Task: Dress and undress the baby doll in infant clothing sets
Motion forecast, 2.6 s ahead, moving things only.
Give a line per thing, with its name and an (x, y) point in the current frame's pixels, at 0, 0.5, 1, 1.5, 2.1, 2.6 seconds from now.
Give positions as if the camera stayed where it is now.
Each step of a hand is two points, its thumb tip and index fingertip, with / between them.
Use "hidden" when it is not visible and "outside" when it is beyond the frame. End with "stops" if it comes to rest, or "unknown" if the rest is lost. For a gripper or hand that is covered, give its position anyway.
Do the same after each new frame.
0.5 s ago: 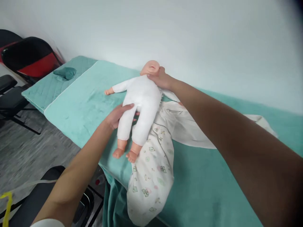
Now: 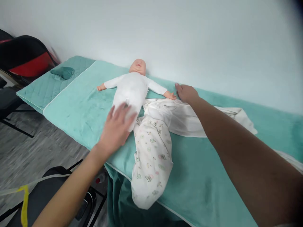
white baby garment with small print: (155, 142) (159, 168) outside (148, 202) outside outside
left hand: (126, 123)/(135, 114) (155, 144)/(168, 131) (185, 157)/(193, 142) (142, 173)/(144, 158) unknown
right hand: (176, 83)/(175, 90) (172, 137)/(168, 132) (226, 178)/(214, 166) (166, 224)/(151, 190) (210, 179)/(201, 173) (222, 197)/(211, 185)

